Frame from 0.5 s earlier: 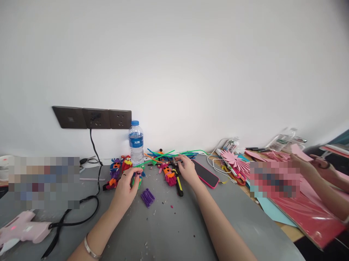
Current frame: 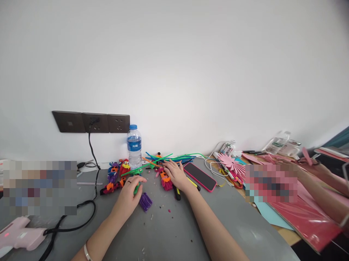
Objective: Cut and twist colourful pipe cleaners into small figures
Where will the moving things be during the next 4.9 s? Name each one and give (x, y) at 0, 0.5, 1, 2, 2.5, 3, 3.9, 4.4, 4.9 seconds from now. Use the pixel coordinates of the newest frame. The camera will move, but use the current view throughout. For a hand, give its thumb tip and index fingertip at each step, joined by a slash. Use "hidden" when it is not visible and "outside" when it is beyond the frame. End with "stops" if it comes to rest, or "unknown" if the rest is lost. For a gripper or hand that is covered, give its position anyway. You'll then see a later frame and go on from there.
blue pipe cleaner: hidden hidden (168, 150) (192, 165) (207, 158) (188, 175) (180, 167) (164, 178) (179, 166)
green pipe cleaner: (147, 165) (147, 165) (150, 163) (160, 180) (159, 179) (146, 155) (155, 154) (157, 162) (164, 160)
orange pipe cleaner: hidden hidden (155, 182) (155, 182) (155, 182) (155, 182) (166, 181) (158, 174) (166, 167)
left hand: (141, 185)/(146, 183) (141, 184)/(146, 184) (140, 183)/(145, 179) (143, 186)/(148, 180) (142, 187)/(145, 185) (138, 182)/(142, 169) (145, 188)/(147, 172) (142, 187)/(152, 178) (141, 184)/(149, 173)
right hand: (165, 168)/(161, 166) (166, 167)/(160, 166) (171, 163)/(167, 152) (180, 158)/(177, 155) (206, 155)/(200, 153) (180, 160)/(174, 160) (176, 158)/(175, 163) (164, 167)/(161, 164) (175, 158)/(174, 162)

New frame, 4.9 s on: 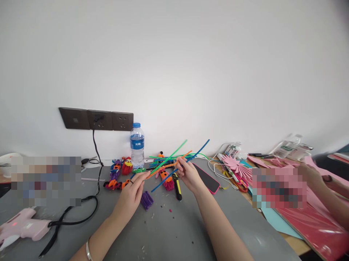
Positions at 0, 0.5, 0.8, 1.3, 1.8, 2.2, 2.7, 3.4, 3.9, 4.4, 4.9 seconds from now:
blue pipe cleaner: (182, 166) (170, 176) (188, 164) (166, 175) (161, 174) (159, 175) (165, 190) (153, 210) (152, 213) (152, 211) (153, 209)
orange pipe cleaner: (168, 166) (161, 174) (169, 161) stops
left hand: (142, 183)/(151, 172) (143, 187)/(154, 176) (142, 181)/(145, 166) (150, 188)/(152, 178) (147, 181)/(147, 180) (143, 176)/(144, 179) (142, 175)/(143, 172) (147, 179)/(149, 177) (148, 181)/(149, 179) (149, 182)/(151, 180) (149, 181)/(148, 187)
right hand: (177, 158)/(176, 162) (168, 164)/(166, 168) (182, 157)/(184, 161) (174, 160)/(169, 161) (155, 174)/(155, 179) (155, 173)/(155, 174) (173, 160)/(174, 175) (147, 184)/(151, 199) (146, 186)/(151, 205) (148, 184)/(152, 207) (146, 187)/(157, 205)

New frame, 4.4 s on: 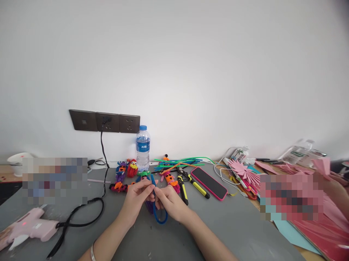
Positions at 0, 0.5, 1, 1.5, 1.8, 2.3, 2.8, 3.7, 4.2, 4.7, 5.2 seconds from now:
blue pipe cleaner: (159, 215) (160, 214) (152, 186) (149, 182) (151, 181) (165, 173) (167, 190) (145, 159) (150, 164) (144, 162) (155, 173)
green pipe cleaner: hidden hidden hidden hidden hidden hidden hidden hidden (192, 161) (233, 215) (233, 215)
yellow and black wire cutters: (188, 183) (188, 183) (188, 183) (188, 183) (188, 183) (188, 183) (188, 183) (183, 182) (195, 191) (188, 176) (177, 192)
left hand: (156, 185)/(157, 183) (156, 185)/(154, 191) (153, 183)/(148, 189) (144, 173)/(135, 181) (141, 171)/(131, 181) (150, 178)/(144, 185) (165, 200)/(156, 205) (146, 177)/(145, 174) (152, 181)/(149, 182) (149, 179)/(147, 183) (154, 190)/(160, 189)
right hand: (155, 187)/(158, 211) (153, 190)/(164, 209) (154, 190)/(154, 197) (157, 189)/(163, 197) (160, 185)/(169, 195) (172, 173)/(170, 166) (171, 171)/(170, 182) (180, 183)/(186, 173) (190, 175)/(190, 183) (191, 157)/(175, 168) (174, 170)/(165, 185)

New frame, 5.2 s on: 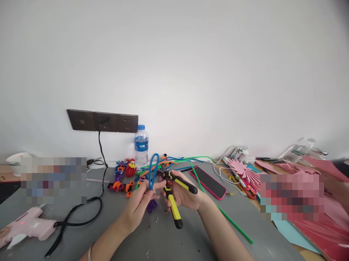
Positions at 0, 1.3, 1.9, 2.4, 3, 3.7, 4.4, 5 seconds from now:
blue pipe cleaner: (153, 172) (156, 170) (157, 170) (152, 166) (155, 170) (164, 176) (163, 178) (162, 179)
yellow and black wire cutters: (174, 191) (178, 187) (177, 185) (188, 174) (183, 185) (185, 182) stops
left hand: (152, 189)/(158, 188) (147, 185)/(151, 183) (145, 185)/(150, 181) (146, 183)/(149, 185) (149, 185)/(152, 188) (155, 191)/(157, 197) (152, 188)/(152, 186) (148, 180)/(150, 179)
right hand: (172, 169)/(163, 184) (178, 175)/(162, 172) (171, 174)/(170, 178) (184, 164)/(181, 164) (178, 178)/(182, 172) (158, 179)/(153, 181) (161, 175)/(159, 177) (155, 180)/(156, 182)

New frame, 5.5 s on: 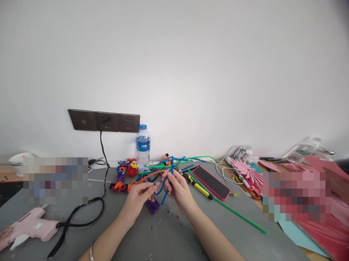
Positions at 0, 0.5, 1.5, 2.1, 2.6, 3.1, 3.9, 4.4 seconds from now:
blue pipe cleaner: (165, 182) (165, 185) (157, 178) (158, 176) (157, 178) (163, 176) (166, 179) (166, 178)
left hand: (157, 186)/(159, 190) (161, 191)/(162, 196) (156, 185)/(154, 187) (156, 183)/(154, 184) (153, 180)/(152, 177) (152, 179)/(149, 179) (151, 180)/(147, 184) (154, 182)/(153, 181)
right hand: (169, 171)/(165, 178) (168, 170)/(165, 176) (155, 179)/(152, 184) (155, 176)/(154, 181) (153, 176)/(152, 180) (157, 174)/(158, 178) (162, 172)/(160, 176) (161, 172)/(161, 177)

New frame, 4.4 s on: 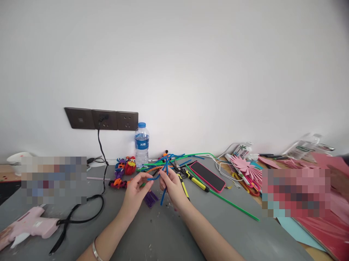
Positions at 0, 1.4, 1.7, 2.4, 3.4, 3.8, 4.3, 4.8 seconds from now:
left hand: (153, 181)/(152, 179) (150, 176)/(149, 177) (149, 176)/(148, 181) (160, 189)/(154, 197) (156, 180)/(154, 186) (155, 179)/(153, 183) (165, 198)/(162, 203) (155, 180)/(155, 188)
right hand: (160, 170)/(160, 175) (162, 173)/(159, 176) (165, 175)/(160, 178) (167, 183)/(169, 189) (164, 175)/(165, 183) (164, 174)/(165, 180) (166, 175)/(167, 191) (164, 174)/(162, 179)

